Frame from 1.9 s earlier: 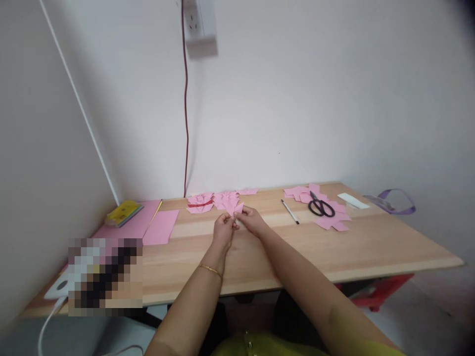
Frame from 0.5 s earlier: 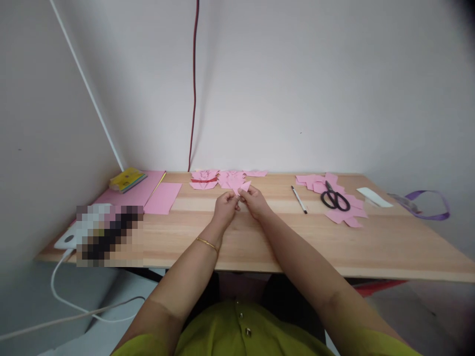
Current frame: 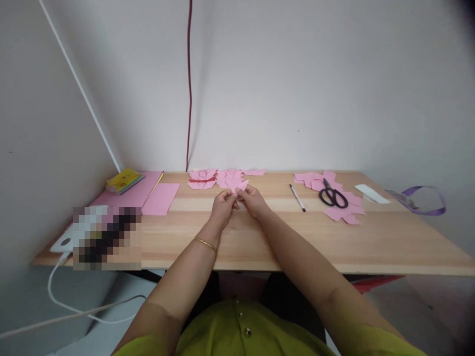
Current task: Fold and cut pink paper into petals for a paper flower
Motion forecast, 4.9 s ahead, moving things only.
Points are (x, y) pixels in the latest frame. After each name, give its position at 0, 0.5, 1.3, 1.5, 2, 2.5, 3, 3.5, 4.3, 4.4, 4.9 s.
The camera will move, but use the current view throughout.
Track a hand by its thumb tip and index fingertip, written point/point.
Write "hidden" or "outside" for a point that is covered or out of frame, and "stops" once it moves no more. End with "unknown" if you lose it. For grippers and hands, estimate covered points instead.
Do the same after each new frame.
right hand: (237, 189)/(239, 194) (235, 193)/(235, 192) (236, 192)/(239, 196) (237, 190)/(238, 195) (235, 191)/(236, 193) (236, 192)/(235, 195) (236, 191)/(237, 193) (236, 191)/(238, 194) (240, 185)/(239, 190) (251, 178)/(243, 185) (241, 192)/(238, 186)

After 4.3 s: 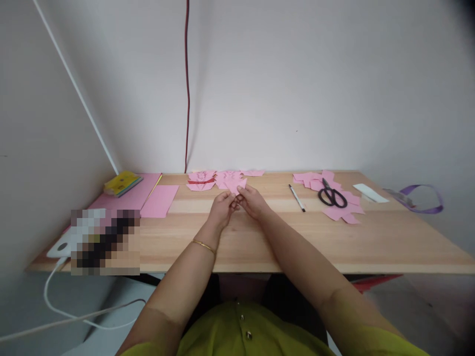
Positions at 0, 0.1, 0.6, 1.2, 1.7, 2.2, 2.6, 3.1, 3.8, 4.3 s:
right hand: (239, 186)/(238, 192) (250, 179)/(242, 186) (240, 193)/(237, 187) (237, 192)/(237, 187) (237, 194)/(236, 187) (236, 195)/(234, 190) (236, 194)/(236, 195) (236, 192)/(235, 194) stops

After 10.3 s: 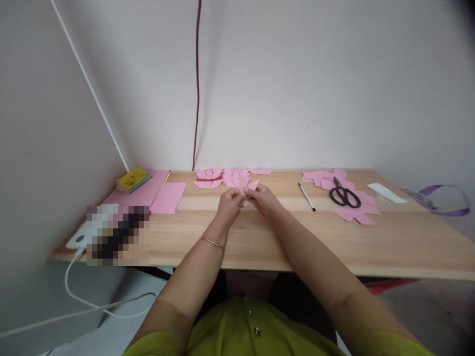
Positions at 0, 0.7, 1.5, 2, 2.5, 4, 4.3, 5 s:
left hand: (246, 194)/(243, 199) (245, 193)/(242, 198) (239, 190)/(235, 185) (241, 191)/(235, 192) (243, 195)/(239, 195) (247, 194)/(243, 197) stops
right hand: (245, 190)/(248, 193) (245, 192)/(247, 193) (248, 188)/(252, 173) (246, 191)/(240, 191) (246, 193)/(244, 195) (249, 190)/(250, 184) stops

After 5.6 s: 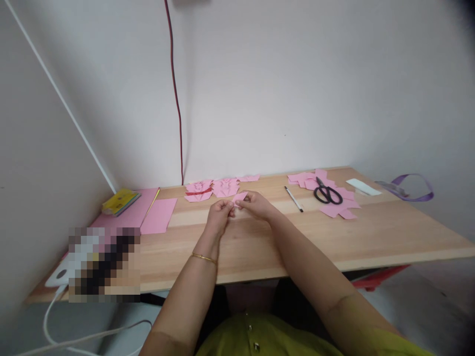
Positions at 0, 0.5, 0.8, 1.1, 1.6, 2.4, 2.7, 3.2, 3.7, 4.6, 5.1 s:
right hand: (236, 203)/(237, 204) (235, 202)/(235, 199) (233, 204)/(234, 202) (235, 205)/(236, 203) (237, 202)/(237, 201) (234, 200)/(235, 201) (237, 195)/(236, 201) (233, 201)/(235, 201) (239, 194)/(239, 200) (234, 199)/(237, 203) (235, 199)/(237, 200)

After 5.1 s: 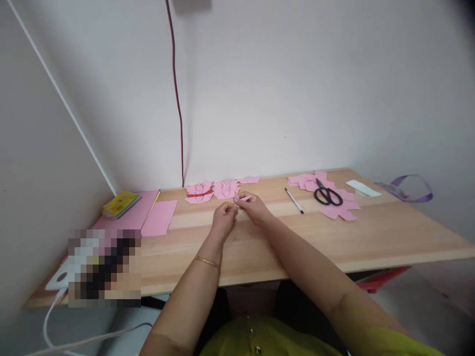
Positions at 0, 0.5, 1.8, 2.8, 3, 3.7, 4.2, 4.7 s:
left hand: (238, 206)/(236, 210) (231, 204)/(233, 204) (228, 201)/(226, 203) (233, 205)/(231, 205) (236, 204)/(235, 206) (240, 207)/(238, 207) stops
right hand: (235, 200)/(238, 202) (238, 199)/(237, 190) (238, 204)/(237, 197) (244, 200)/(243, 199) (235, 204)/(236, 203) stops

